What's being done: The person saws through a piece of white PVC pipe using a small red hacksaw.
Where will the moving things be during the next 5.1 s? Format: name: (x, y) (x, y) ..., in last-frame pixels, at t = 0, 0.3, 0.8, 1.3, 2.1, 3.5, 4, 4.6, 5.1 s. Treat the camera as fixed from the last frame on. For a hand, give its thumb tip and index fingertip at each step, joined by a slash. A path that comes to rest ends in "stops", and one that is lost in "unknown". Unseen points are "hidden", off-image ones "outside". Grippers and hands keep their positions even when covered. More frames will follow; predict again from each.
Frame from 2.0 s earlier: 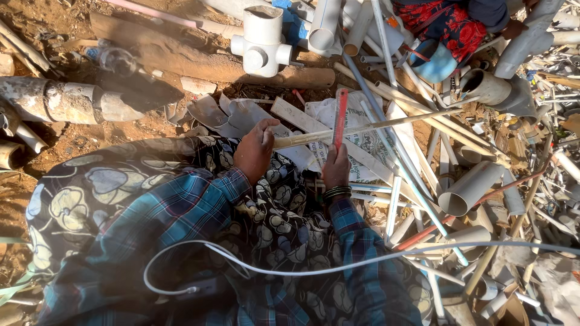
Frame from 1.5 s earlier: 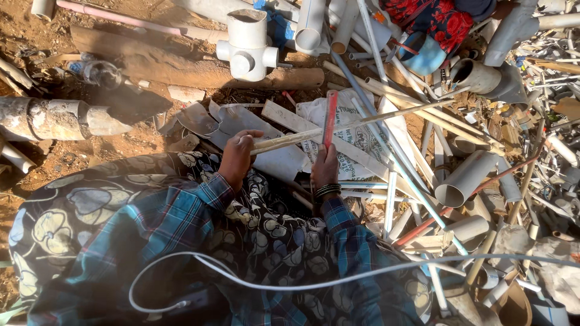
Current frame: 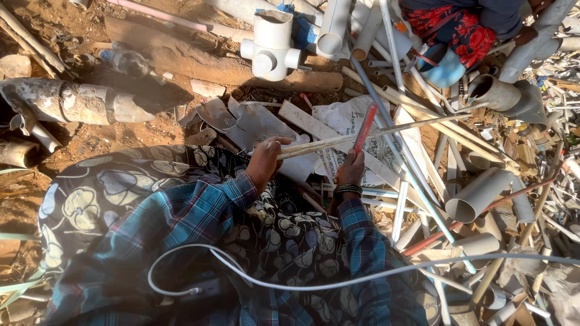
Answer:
long thin off-white PVC pipe: (373, 134) (371, 132) (369, 134) (371, 132) (376, 131) (379, 136) (384, 141) stops
small red hacksaw blade: (363, 131) (325, 132) (312, 136) (332, 127) (326, 127) (317, 133) (338, 131) (373, 131) (345, 131)
left hand: (275, 146)/(290, 143) (273, 139)/(287, 137) (274, 141)/(287, 139) (277, 147)/(295, 146) (278, 136)/(285, 128) (291, 141)/(294, 128) (304, 157)/(305, 127) (309, 165)/(316, 133) (306, 160)/(311, 127)
right hand: (349, 148)/(345, 156) (322, 158)/(322, 164) (313, 163)/(318, 162) (327, 155)/(328, 160) (321, 157)/(322, 161) (314, 164)/(315, 168) (337, 161)/(340, 162) (363, 151)/(356, 159) (341, 159)/(339, 162)

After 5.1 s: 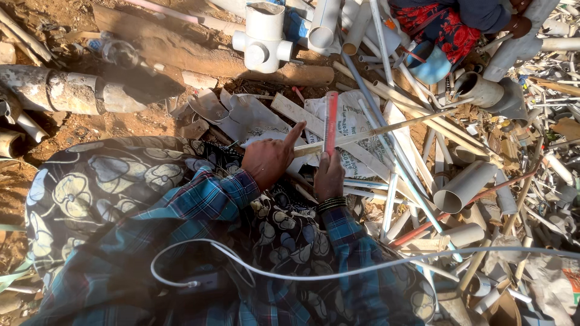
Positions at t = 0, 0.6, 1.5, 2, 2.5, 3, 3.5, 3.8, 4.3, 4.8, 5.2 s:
small red hacksaw blade: (331, 124) (329, 125) (352, 127) (361, 133) (353, 125) (358, 127) (349, 126) (360, 127) (339, 126) (318, 138) (358, 132)
left hand: (293, 152)/(298, 119) (294, 157)/(305, 126) (297, 162)/(313, 139) (298, 162)/(313, 137) (286, 141)/(287, 119) (297, 153)/(299, 126) (299, 147)/(302, 115) (304, 157)/(310, 123) (287, 133)/(292, 128) (293, 134)/(302, 137) (289, 138)/(301, 140)
right hand: (327, 152)/(325, 155) (329, 151)/(326, 157) (347, 148)/(342, 156) (353, 149)/(347, 157) (341, 148)/(338, 156) (350, 147)/(346, 153) (340, 151)/(336, 155) (351, 146)/(345, 156) (333, 151)/(331, 155) (317, 165)/(322, 163) (343, 151)/(339, 157)

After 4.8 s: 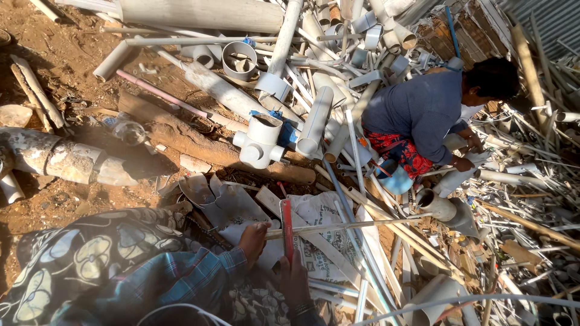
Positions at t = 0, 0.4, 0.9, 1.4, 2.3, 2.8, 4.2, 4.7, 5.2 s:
long thin off-white PVC pipe: (343, 225) (338, 221) (334, 225) (333, 217) stops
small red hacksaw blade: (287, 229) (324, 226) (311, 219) (281, 217) (282, 218) (277, 218) (300, 212) (318, 215) (326, 217)
left hand: (264, 222)/(272, 225) (260, 226)/(271, 228) (258, 230)/(265, 233) (255, 228)/(262, 226) (255, 224)/(261, 234) stops
right hand: (283, 256)/(288, 254) (310, 244)/(305, 248) (305, 241)/(299, 249) (276, 245)/(280, 244) (286, 244)/(285, 248) (278, 245)/(276, 249) (294, 238)/(293, 243) (309, 237)/(304, 242) (311, 233)/(306, 240)

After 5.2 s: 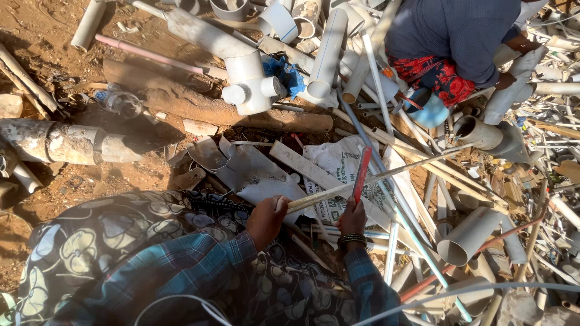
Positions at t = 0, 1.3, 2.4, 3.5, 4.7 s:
small red hacksaw blade: (361, 177) (364, 175) (315, 181) (366, 175) (332, 166)
left hand: (282, 198)/(287, 204) (289, 202)/(288, 205) (295, 207)/(283, 207) (297, 205)/(288, 204) (282, 182)/(278, 165)
right hand: (346, 195)/(341, 203) (351, 194)/(345, 201) (321, 211)/(320, 214) (351, 192)/(343, 200) (320, 197)/(319, 200)

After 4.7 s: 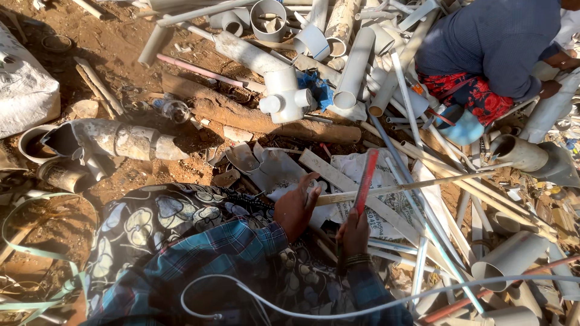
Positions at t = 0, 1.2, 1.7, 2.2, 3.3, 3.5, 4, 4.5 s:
long thin off-white PVC pipe: (403, 187) (401, 192) (396, 190) (395, 190) (391, 183) (392, 185) (391, 186) (395, 190)
small red hacksaw blade: (366, 182) (340, 187) (336, 185) (380, 181) (375, 168) (392, 168) (387, 174) (394, 182)
left hand: (318, 190)/(315, 176) (317, 196)/(318, 174) (300, 190)/(311, 199) (302, 192)/(310, 201) (301, 176)/(305, 182) (303, 181)/(308, 187) (299, 181)/(311, 190) (318, 198)/(318, 198)
right hand: (353, 211)/(352, 214) (341, 220)/(346, 219) (336, 215)/(343, 210) (372, 202)/(364, 211) (367, 195)/(360, 201) (380, 190)/(372, 198) (378, 191)/(370, 200) (378, 196)/(369, 204)

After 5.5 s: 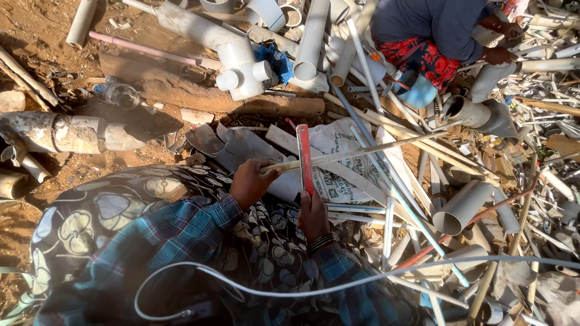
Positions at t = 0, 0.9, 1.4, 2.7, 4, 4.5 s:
small red hacksaw blade: (304, 159) (315, 157) (321, 155) (304, 170) (332, 159) (315, 164)
left hand: (281, 171)/(278, 170) (283, 169)/(280, 171) (284, 174)/(280, 170) (275, 156)/(272, 162) (282, 162)/(283, 166) (280, 161)/(281, 165)
right hand: (313, 189)/(312, 193) (303, 194)/(305, 191) (328, 182)/(321, 195) (305, 201)/(300, 206) (327, 186)/(334, 170) (318, 185)/(330, 165)

